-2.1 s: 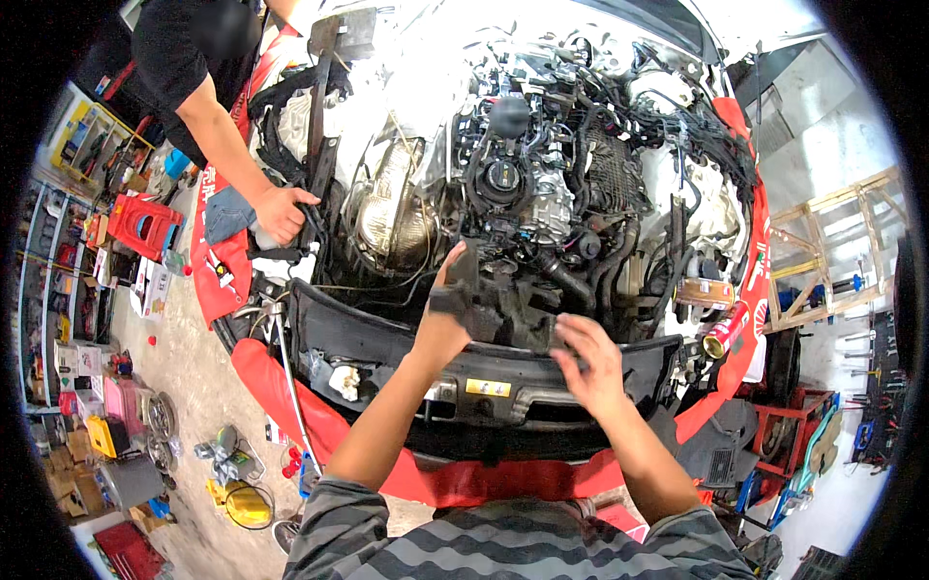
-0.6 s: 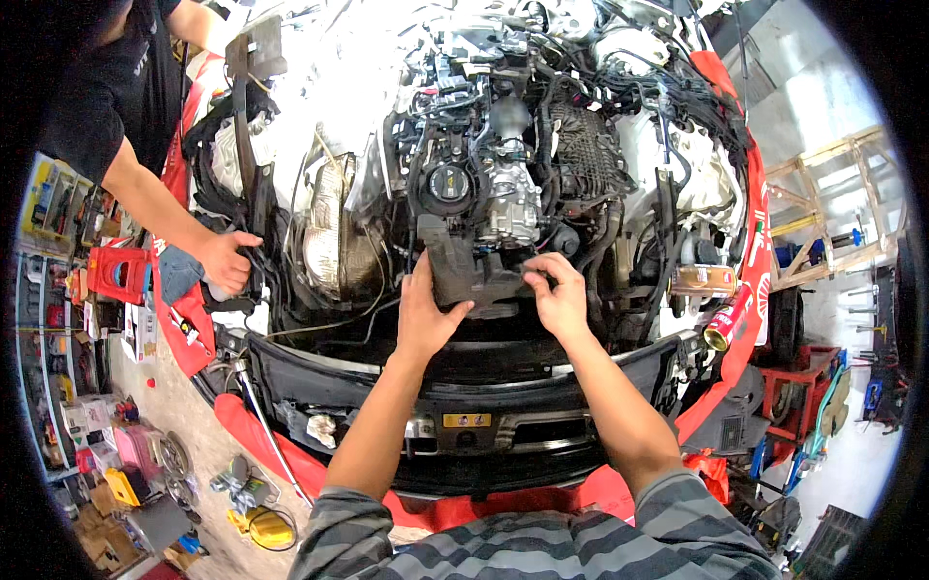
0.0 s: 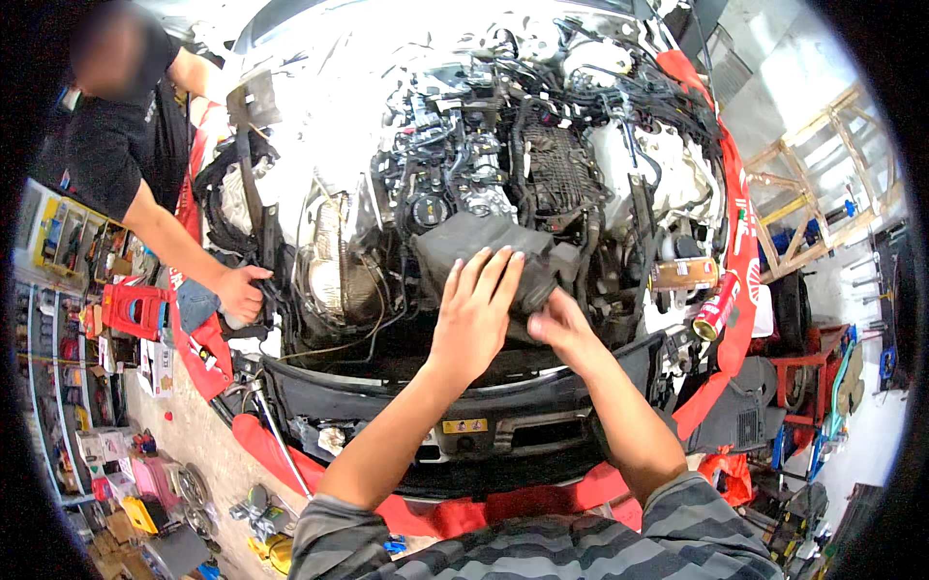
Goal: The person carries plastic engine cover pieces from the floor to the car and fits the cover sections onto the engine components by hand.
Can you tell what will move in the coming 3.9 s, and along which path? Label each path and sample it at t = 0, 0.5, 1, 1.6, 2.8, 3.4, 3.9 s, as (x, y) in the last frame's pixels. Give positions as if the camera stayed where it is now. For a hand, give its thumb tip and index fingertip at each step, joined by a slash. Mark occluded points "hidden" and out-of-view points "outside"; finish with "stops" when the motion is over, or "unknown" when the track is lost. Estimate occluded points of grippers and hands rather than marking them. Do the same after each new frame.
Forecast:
angular black foam engine cover: (493, 254) (497, 256) (449, 248) (468, 285) (444, 250) (437, 266) (444, 277)
left hand: (502, 306)/(516, 255) (466, 278)/(440, 267) (403, 242)/(393, 240) (519, 259)/(512, 224) (410, 245)/(381, 255) (398, 266)/(379, 277) (456, 307)/(386, 271)
right hand: (526, 323)/(521, 277) (558, 241)/(556, 234) (501, 229)/(520, 218) (562, 285)/(593, 201) (493, 240)/(509, 262) (488, 252)/(502, 275) (500, 279)/(489, 261)

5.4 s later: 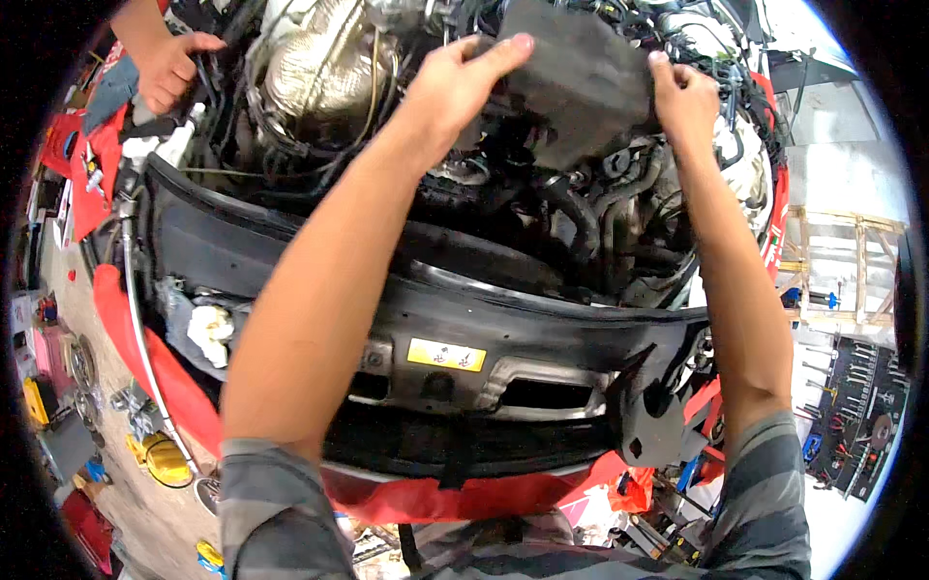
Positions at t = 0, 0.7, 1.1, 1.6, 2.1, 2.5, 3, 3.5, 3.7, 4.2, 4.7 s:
angular black foam engine cover: (573, 84) (605, 56) (612, 39) (593, 35) (582, 45) (574, 52) (567, 57) (572, 52) (580, 57) (578, 54) (575, 61)
left hand: (524, 40)/(517, 44) (495, 23)/outside (511, 14)/outside (478, 26)/outside (490, 32)/outside (464, 53)/(450, 16) (485, 45)/(452, 30) (511, 54)/(475, 15) (523, 52)/(481, 10) (478, 46)/(444, 33) (435, 77)/(431, 50)
right hand: (647, 56)/(667, 68) (737, 23)/(726, 47) (601, 115)/(638, 100) (608, 109)/(639, 96) (604, 115)/(631, 101) (590, 127)/(614, 110) (594, 119)/(603, 118) (589, 120)/(609, 114) (590, 118)/(612, 117) (584, 123)/(596, 114) (576, 137)/(591, 121)

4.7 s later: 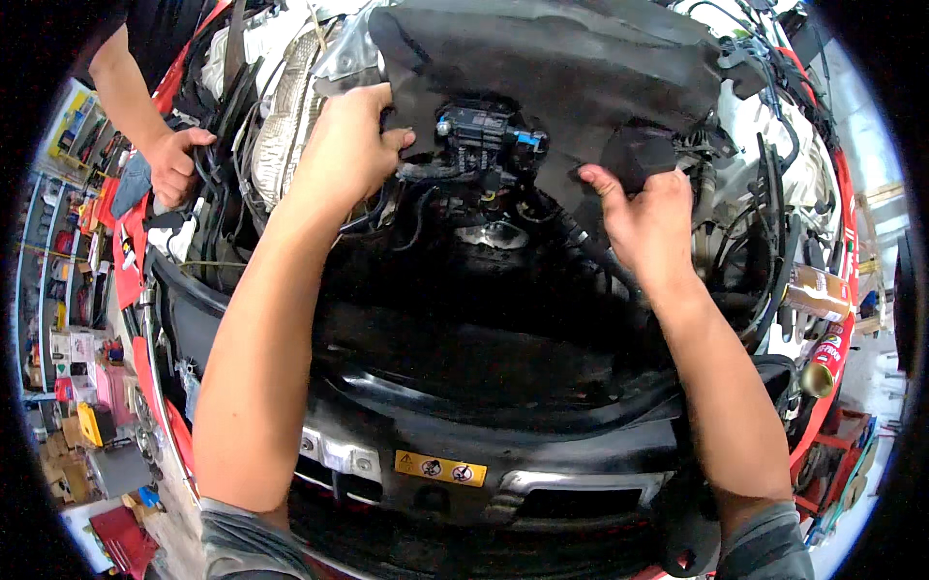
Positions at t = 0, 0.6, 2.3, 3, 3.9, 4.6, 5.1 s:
angular black foam engine cover: (559, 72) (555, 66) (484, 81) (426, 79) (480, 76) (554, 72) (532, 67)
left hand: (409, 137)/(398, 106) (429, 143)/(396, 126) (454, 182)/(449, 208) (422, 159)/(413, 141) (434, 127)/(420, 119) (391, 125)/(411, 103) (463, 58)/(413, 62)
right hand: (588, 172)/(602, 146) (581, 181)/(615, 189) (464, 143)/(446, 137) (470, 105)/(437, 86) (485, 93)/outside (474, 74)/outside (616, 79)/(623, 49)

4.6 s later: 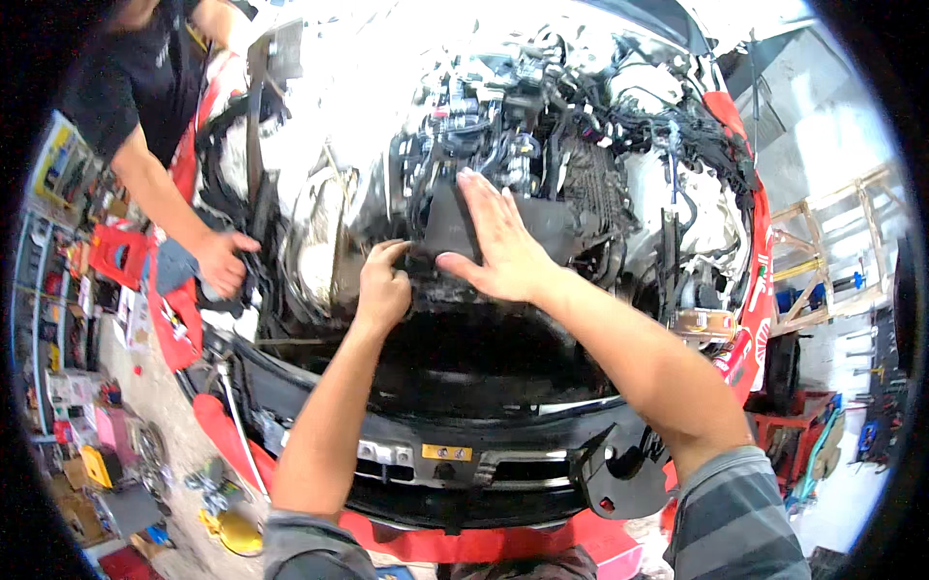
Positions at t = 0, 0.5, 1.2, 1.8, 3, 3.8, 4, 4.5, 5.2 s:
angular black foam engine cover: (493, 239) (477, 236) (489, 238) (496, 230) (408, 468) (428, 482) (448, 484) stops
rounded black engine cover with circular cutout: (621, 476) (621, 476) (621, 476) (621, 476) (621, 476) (626, 477) (619, 449) (450, 270) (410, 247)
left hand: (400, 263)/(408, 242) (441, 224)/(408, 215) (496, 206)/(473, 179) (504, 231)/(490, 176) (378, 485)/(389, 464) (438, 505)/(374, 494) (536, 529)/(515, 487) (398, 294)/(409, 283) (409, 267)/(389, 273)
right hand: (450, 255)/(473, 178) (536, 217)/(545, 185) (681, 441)/(696, 423) (659, 426)/(680, 410) (660, 443)/(675, 426) (653, 484)/(647, 470) (610, 506)/(617, 480) (555, 399)/(567, 371) (561, 389)/(564, 375)

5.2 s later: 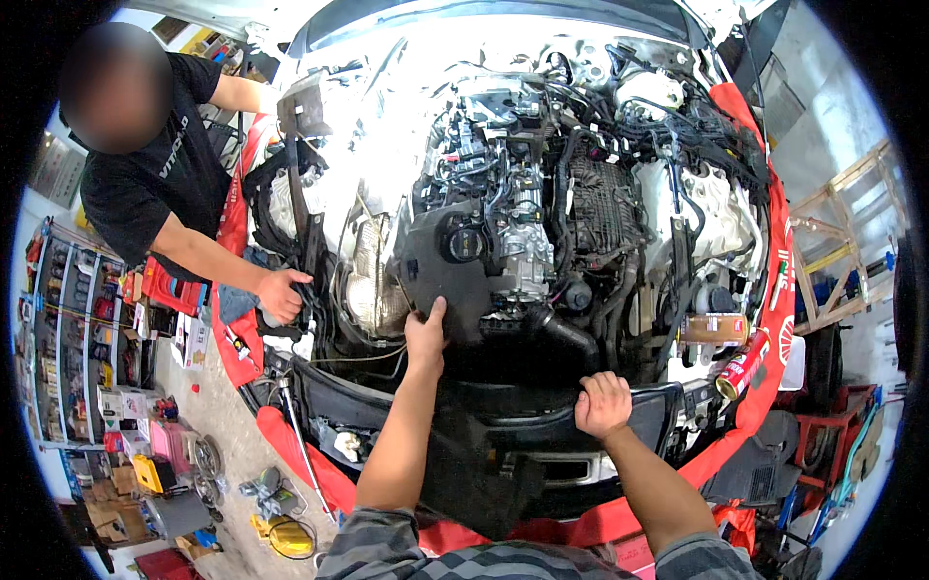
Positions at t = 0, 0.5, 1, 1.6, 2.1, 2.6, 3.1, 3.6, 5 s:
rounded black engine cover with circular cutout: (443, 275) (490, 272) (500, 270) (496, 270) (492, 282) stops
left hand: (440, 294)/(427, 298) (501, 281)/(517, 280) (464, 283)/(447, 301) (454, 257)/(431, 258) (457, 243)/(428, 236) (448, 247)/(425, 245) (480, 275)/(421, 247) (486, 283)/(422, 249) (481, 274)/(433, 244)
right hand: (581, 395)/(584, 382) (582, 396)/(585, 383) (582, 396)/(584, 383) (549, 312)/(557, 275) (503, 262)/(511, 224) (504, 250)/(529, 210) unknown

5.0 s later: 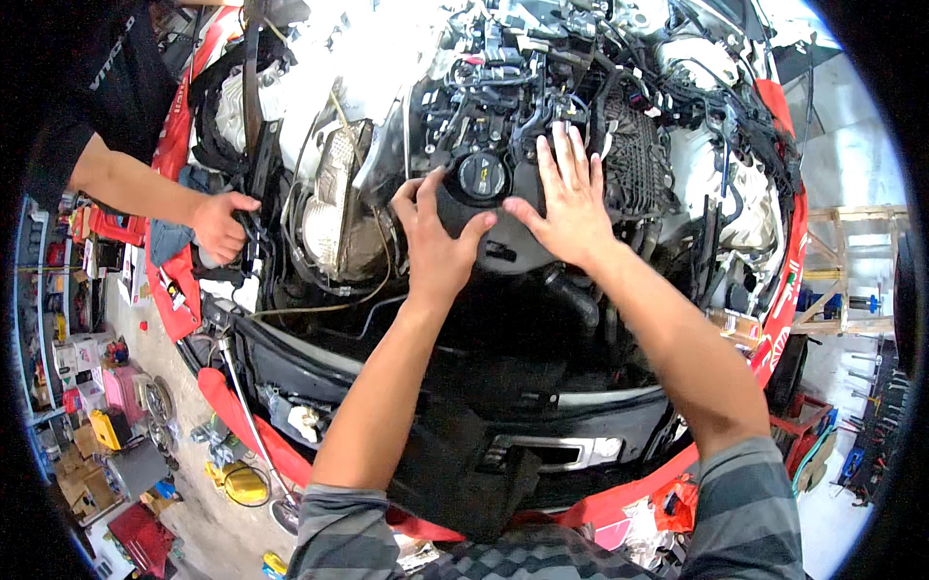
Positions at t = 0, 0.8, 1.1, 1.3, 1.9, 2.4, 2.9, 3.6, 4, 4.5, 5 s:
rounded black engine cover with circular cutout: (505, 232) (507, 216) (521, 210) (509, 205) (499, 188) (502, 189) (498, 181) (498, 201) (493, 203) (521, 232) (524, 236)
left hand: (492, 217)/(432, 168) (479, 235)/(492, 198) (464, 201)/(484, 177) (459, 216)/(479, 192) (455, 196)/(462, 170) (446, 194)/(473, 177) (463, 186)/(475, 165) (458, 239)/(477, 198) (458, 232)/(474, 201) (511, 192)/(462, 141) (508, 195)/(441, 146)
right hand: (511, 207)/(542, 140) (510, 214)/(524, 138) (532, 255)/(539, 181) (548, 235)/(542, 186) (528, 218)/(533, 177) (529, 210)/(534, 171) (531, 209)/(536, 175) (518, 231)/(539, 177) (485, 241)/(518, 202) (518, 167)/(541, 121) (525, 121)/(562, 83)

